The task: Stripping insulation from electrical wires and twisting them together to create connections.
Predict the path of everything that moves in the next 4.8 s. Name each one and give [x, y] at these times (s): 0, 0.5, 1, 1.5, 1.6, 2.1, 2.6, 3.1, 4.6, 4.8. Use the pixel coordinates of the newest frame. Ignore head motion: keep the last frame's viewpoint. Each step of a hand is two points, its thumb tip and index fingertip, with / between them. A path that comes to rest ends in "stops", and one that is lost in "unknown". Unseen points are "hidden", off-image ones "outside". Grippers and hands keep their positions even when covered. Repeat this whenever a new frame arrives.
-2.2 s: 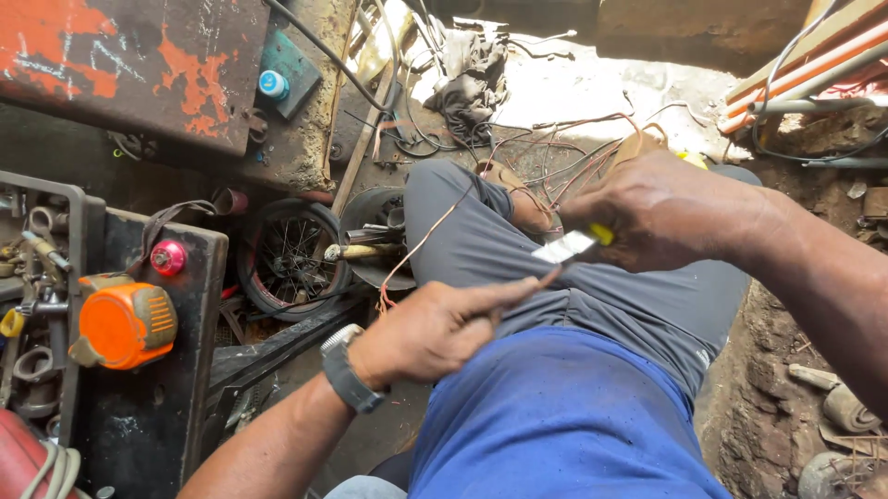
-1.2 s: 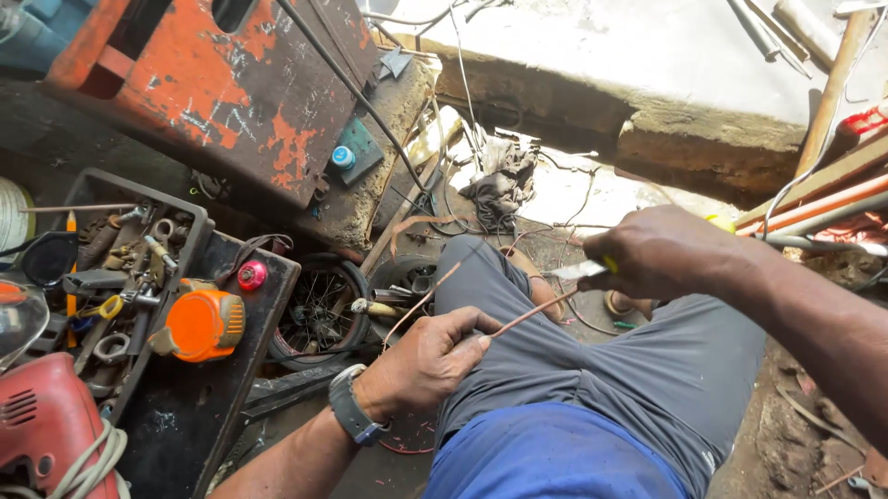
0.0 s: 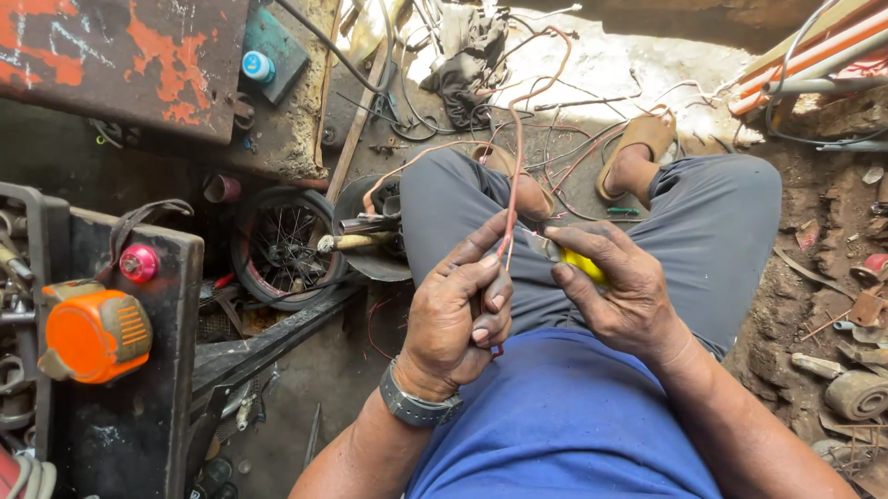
yellow utility knife: [577, 261] [567, 265] [568, 266] [566, 263] [565, 262] [577, 233] [602, 208] [589, 237] [574, 268] [574, 263]
long red insulated copper wire: [512, 215] [525, 223] [528, 222] [525, 221] [524, 221] [520, 223] [531, 234] [519, 230] [533, 226] [533, 222]
left hand: [492, 261]/[504, 206] [503, 266]/[517, 212] [505, 266]/[518, 212] [503, 266]/[517, 213] [503, 265]/[517, 212] [498, 274]/[510, 216] [497, 295]/[517, 240] [492, 269]/[512, 219] [510, 277]/[526, 210] [511, 274]/[525, 208]
right hand: [554, 269]/[549, 233] [540, 264]/[535, 238] [543, 261]/[536, 238] [542, 261]/[536, 240] [541, 258]/[534, 235] [550, 226]/[538, 205] [568, 200]/[568, 181] [559, 229]/[560, 204] [547, 261]/[540, 238] [545, 255]/[542, 234]

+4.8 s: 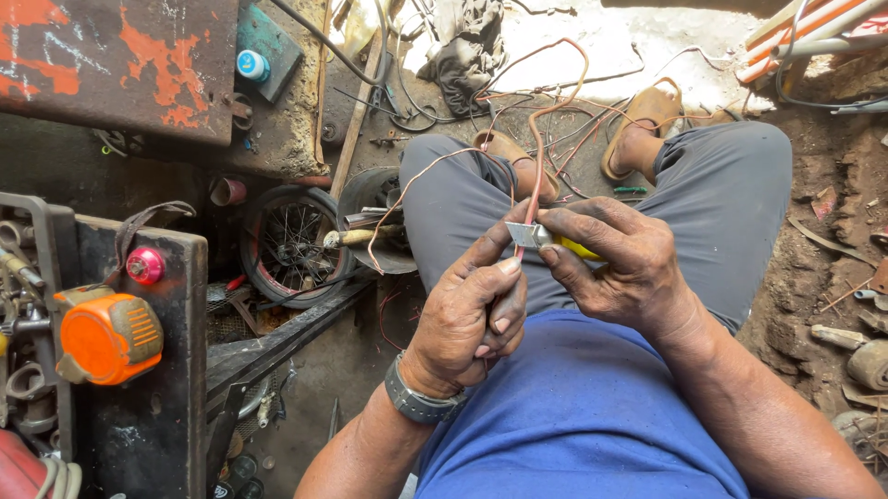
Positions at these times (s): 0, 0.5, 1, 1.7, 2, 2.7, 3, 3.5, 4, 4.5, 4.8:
yellow utility knife: [574, 248] [651, 166] [566, 249] [579, 282] [538, 300] [587, 234] [561, 271] [565, 273] [571, 265] [570, 264] [591, 284]
long red insulated copper wire: [531, 209] [553, 237] [528, 188] [523, 211] [502, 219] [505, 230] [510, 228] [526, 233] [532, 225] [532, 221] [520, 227]
left hand: [512, 261]/[523, 196] [522, 305]/[556, 243] [527, 215]/[519, 154] [491, 149]/[486, 140] [499, 181]/[522, 152] [488, 264]/[500, 220] [494, 269]/[504, 224] [508, 272]/[522, 223] [512, 266]/[525, 218] [511, 263]/[527, 217] [501, 265]/[515, 218]
right hand: [545, 241]/[540, 221] [624, 172]/[627, 153] [514, 260]/[534, 262] [545, 280]/[564, 301] [502, 302]/[516, 295] [572, 238]/[570, 220] [531, 274]/[525, 247] [536, 270]/[529, 250] [539, 259]/[534, 239] [540, 256]/[541, 236] [585, 256]/[561, 254]

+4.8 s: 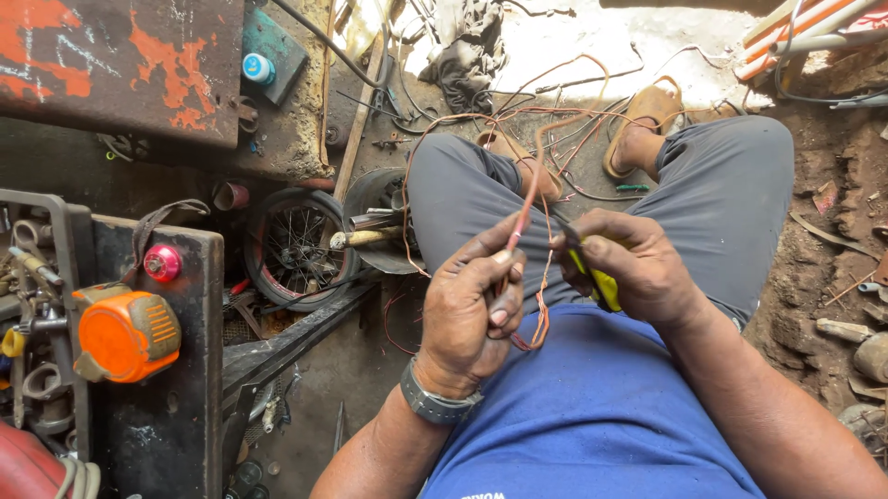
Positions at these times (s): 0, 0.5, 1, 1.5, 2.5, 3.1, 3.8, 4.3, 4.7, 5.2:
yellow utility knife: [594, 273] [572, 255] [580, 254] [682, 169] [564, 257] [576, 241] [554, 259] [576, 225] [570, 223] [561, 220]
long red insulated copper wire: [523, 219] [527, 214] [533, 216] [525, 229] [522, 220] [517, 215] [513, 218] [511, 232] [525, 235] [530, 254]
left hand: [505, 256]/[517, 211] [510, 255]/[521, 208] [517, 257]/[526, 210] [501, 279]/[518, 235] [501, 267]/[511, 216] [496, 263]/[512, 212] [494, 269]/[506, 212] [492, 277]/[506, 220] [501, 284]/[519, 233] [515, 260]/[530, 225]
right hand: [587, 245]/[563, 244] [538, 255]/[533, 234] [547, 249]/[542, 235] [648, 146]/[658, 138] [533, 258]/[526, 245] [531, 241]/[528, 220] [527, 257]/[517, 238] [547, 215]/[542, 212] [598, 171]/[589, 157] [549, 226]/[535, 196]

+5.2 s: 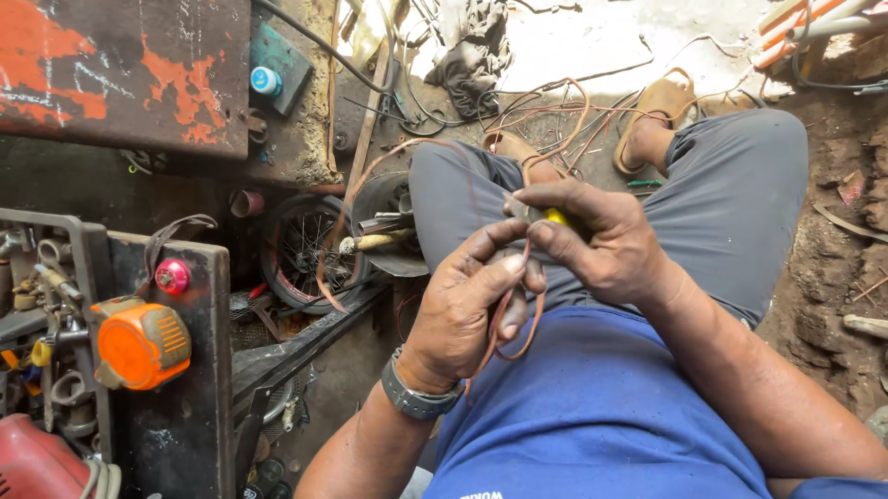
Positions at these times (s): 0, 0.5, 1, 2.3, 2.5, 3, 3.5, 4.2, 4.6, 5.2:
yellow utility knife: [556, 219] [593, 172] [622, 163] [561, 250] [570, 245] [554, 236] [563, 248] [567, 248] [565, 238] [592, 211]
long red insulated copper wire: [526, 254] [523, 231] [545, 237] [523, 204] [526, 201] [509, 205] [514, 209] [523, 207] [517, 206] [531, 214]
left hand: [511, 260]/[526, 224] [495, 264]/[509, 217] [513, 275]/[539, 237] [496, 255]/[513, 203] [494, 259]/[513, 207] [481, 259]/[496, 210] [487, 262]/[509, 212] [497, 275]/[516, 208] [491, 273]/[502, 208] [500, 277]/[526, 212]
right hand: [544, 225]/[530, 195] [537, 194]/[541, 161] [576, 202]/[601, 162] [534, 245]/[524, 223] [545, 240]/[533, 223] [522, 235]/[515, 217] [538, 252]/[527, 222] [537, 245]/[531, 212] [536, 232]/[523, 211] [596, 178]/[585, 128]

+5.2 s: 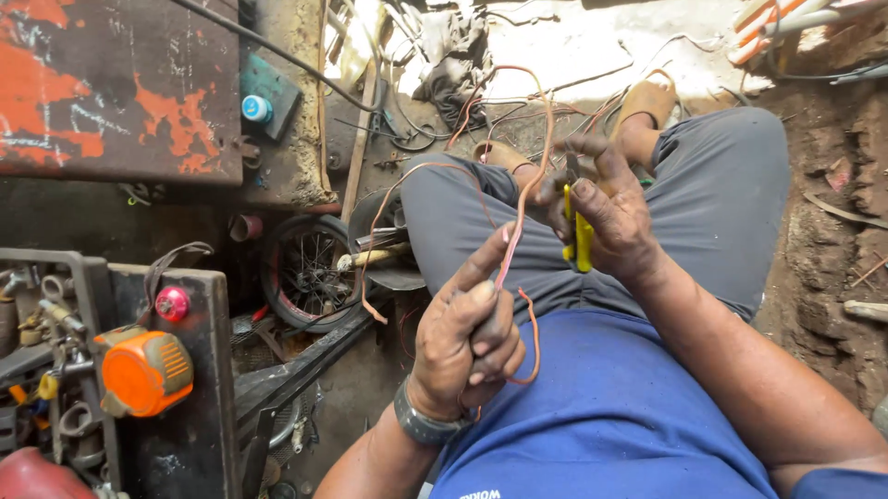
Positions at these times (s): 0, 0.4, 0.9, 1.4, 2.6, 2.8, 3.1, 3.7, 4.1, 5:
yellow utility knife: [577, 222] [608, 143] [626, 165] [616, 153] [572, 259] [569, 255] [565, 248] [600, 231] [556, 265] [560, 263]
long red insulated copper wire: [516, 229] [530, 226] [550, 222] [539, 217] [532, 217] [529, 213] [522, 213] [501, 217] [511, 217] [514, 217]
left hand: [490, 291]/[512, 227] [499, 289]/[519, 235] [534, 256]/[550, 232] [516, 269]/[535, 234] [513, 262]/[524, 212] [510, 260]/[522, 212] [505, 257]/[515, 212] [484, 268]/[500, 219] [494, 270]/[511, 218] [494, 276]/[510, 223]
right hand: [578, 191]/[565, 144] [546, 169]/[586, 162] [562, 181]/[617, 143] [566, 182]/[569, 146] [543, 257]/[537, 238] [542, 251]/[537, 234] [537, 245]/[530, 230] [580, 227]/[581, 202] [531, 270]/[526, 241] [534, 267]/[530, 243]

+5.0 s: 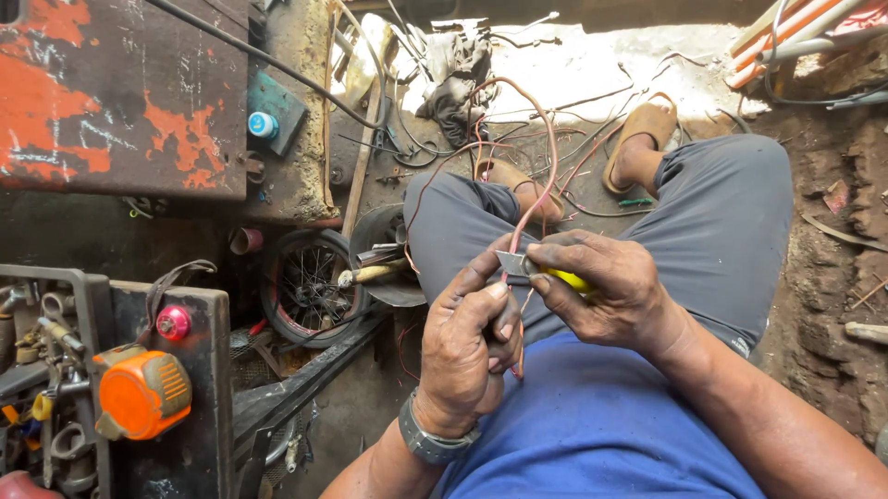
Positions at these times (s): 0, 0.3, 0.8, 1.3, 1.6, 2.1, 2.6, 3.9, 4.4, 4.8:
yellow utility knife: [565, 277] [567, 272] [568, 254] [565, 257] [567, 247] [573, 285] [608, 296] [631, 275] [594, 248] [627, 310]
long red insulated copper wire: [519, 230] [519, 230] [515, 232] [519, 226] [522, 222] [499, 218] [554, 226] [536, 223] [567, 249] [561, 240]
left hand: [498, 289]/[514, 236] [495, 290]/[511, 237] [501, 298]/[513, 233] [497, 291]/[510, 235] [487, 280]/[507, 246] [487, 212]/[487, 166] [563, 259]/[544, 173] [533, 264]/[548, 215] [546, 284]/[561, 254] [539, 277]/[552, 247]
right hand: [538, 280]/[534, 256] [538, 274]/[537, 249] [541, 257]/[540, 232] [538, 261]/[535, 234] [539, 242]/[541, 214] [531, 307]/[537, 265] [565, 287]/[569, 287] [599, 275]/[587, 265] [572, 204]/[566, 211] [626, 269]/[608, 232]

